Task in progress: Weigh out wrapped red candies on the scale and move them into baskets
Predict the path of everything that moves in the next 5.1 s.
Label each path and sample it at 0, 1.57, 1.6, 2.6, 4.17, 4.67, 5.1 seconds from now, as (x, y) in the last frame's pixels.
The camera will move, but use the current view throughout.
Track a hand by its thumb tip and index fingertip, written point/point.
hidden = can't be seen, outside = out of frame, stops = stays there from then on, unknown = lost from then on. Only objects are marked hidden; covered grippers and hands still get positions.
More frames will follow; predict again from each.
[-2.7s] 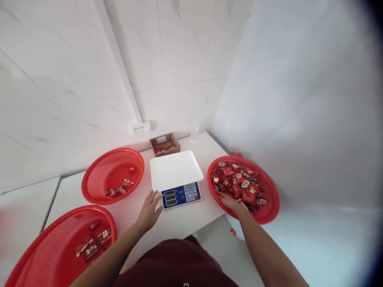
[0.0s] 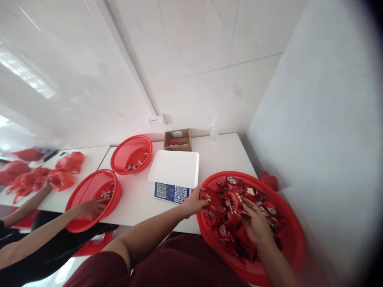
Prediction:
large red candy packet with yellow print: (206, 199) (172, 166) stops
red and white candy packet: hidden hidden hidden hidden (219, 200) (164, 195) (160, 176)
handful of red candy packets: hidden hidden hidden hidden (215, 210) (163, 213) (169, 210)
left hand: (211, 202)/(207, 191) (140, 202)/(144, 200) (140, 202)/(145, 200) (146, 228)/(156, 221) (149, 196)/(153, 188) (158, 204)/(164, 201) (160, 177)/(161, 177)
right hand: (240, 204)/(243, 199) (171, 180)/(177, 178) (171, 180)/(178, 178) (223, 196)/(222, 190) (217, 201)/(219, 200) (159, 200)/(163, 196) (166, 201)/(172, 198)

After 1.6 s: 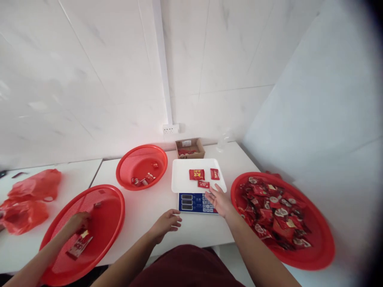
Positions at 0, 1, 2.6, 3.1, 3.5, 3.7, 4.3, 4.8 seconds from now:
small red candy packet with white lettering: (215, 174) (215, 174) (215, 174) (215, 174) (215, 174) (215, 174) (215, 174) (206, 172)
red and white candy packet: hidden hidden (254, 201) (211, 203) (189, 185) (187, 181) stops
handful of red candy packets: hidden hidden (256, 211) (222, 223) (221, 220) (224, 221) hidden hidden
left hand: (182, 217)/(181, 216) (264, 231)/(254, 224) (212, 204)/(205, 195) (219, 211)/(216, 209) (193, 186)/(192, 186) (191, 182)/(186, 180) (181, 203)/(177, 200) (174, 214)/(171, 211)
right hand: (209, 187)/(212, 184) (256, 196)/(250, 192) (256, 201)/(255, 201) (214, 208)/(211, 205) (216, 209)/(215, 206) (219, 209)/(219, 206) (217, 187)/(220, 178) (187, 183)/(190, 172)

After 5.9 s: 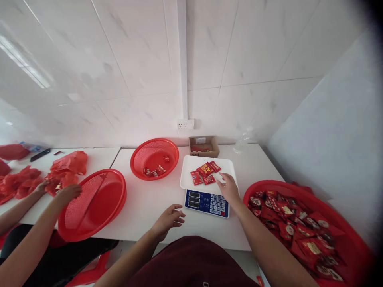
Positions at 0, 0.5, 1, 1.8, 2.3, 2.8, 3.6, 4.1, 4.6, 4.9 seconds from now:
red and white candy packet: (196, 177) (196, 177) (196, 177) (196, 177) (196, 177) (196, 177) (196, 177) (196, 179) (189, 203) (184, 205)
dark red candy packet with round logo: hidden hidden hidden (262, 203) (228, 184) (222, 184) stops
left hand: (184, 211)/(183, 208) (195, 211)/(194, 209) (198, 211)/(197, 209) (197, 214)/(195, 211) (191, 215)/(190, 213) (187, 215)/(186, 213) (186, 212)/(185, 209) (180, 214)/(179, 212) (189, 202)/(189, 201) (183, 204)/(184, 203)
right hand: (219, 180)/(220, 174) (256, 224)/(252, 219) (251, 213)/(248, 207) (255, 204)/(257, 206) (228, 182)/(232, 185) (254, 198)/(259, 203) (205, 183)/(205, 178) (199, 184)/(194, 179) (198, 203)/(193, 197) (223, 191)/(220, 185)

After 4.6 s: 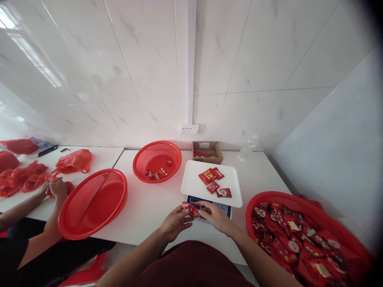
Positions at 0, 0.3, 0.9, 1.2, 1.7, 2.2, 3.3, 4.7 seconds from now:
small red candy packet with white lettering: (217, 173) (217, 173) (215, 172) (215, 174) (215, 181) stops
small red candy packet: (213, 187) (213, 187) (209, 183) (205, 183) stops
red and white candy packet: (190, 210) (184, 211) (175, 218) (173, 219) (177, 221) (206, 232) (202, 226) (190, 224)
dark red candy packet with round logo: (224, 192) (223, 193) (213, 190) (208, 188) stops
left hand: (189, 208)/(189, 208) (184, 210)/(184, 209) (175, 216)/(175, 215) (173, 218)/(173, 217) (177, 218)/(178, 219) (207, 242)/(204, 237) (206, 231)/(202, 231) (197, 225)/(192, 227)
right hand: (199, 210)/(194, 203) (225, 199)/(222, 192) (210, 185)/(211, 173) (204, 182)/(204, 174) (208, 189)/(208, 182) (203, 231)/(207, 242) (258, 233)/(251, 221) (228, 192)/(228, 188)

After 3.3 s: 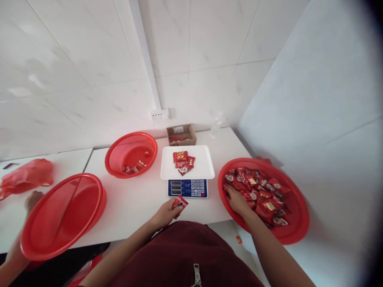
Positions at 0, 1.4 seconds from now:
red and white candy packet: (180, 204) (170, 205)
left hand: (184, 207)/(181, 208) (176, 205)/(172, 208)
right hand: (228, 195)/(223, 187) (201, 169)/(201, 165)

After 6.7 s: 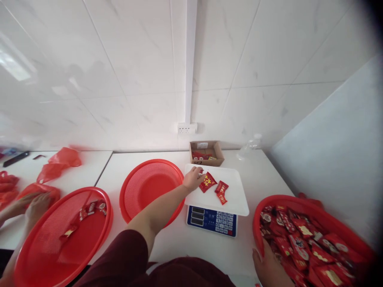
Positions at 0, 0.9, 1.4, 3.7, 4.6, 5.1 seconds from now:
large red candy packet with yellow print: (207, 182) (212, 182) (213, 179) (149, 204) stops
small red candy packet: (199, 173) (151, 182) stops
small orange-red candy: (222, 198) (225, 197) hidden (167, 208) stops
left hand: (204, 175)/(203, 171) (233, 205)/(231, 188) (218, 182)/(218, 182) (204, 249)/(204, 228) (213, 255)/(214, 235) (209, 262)/(210, 241)

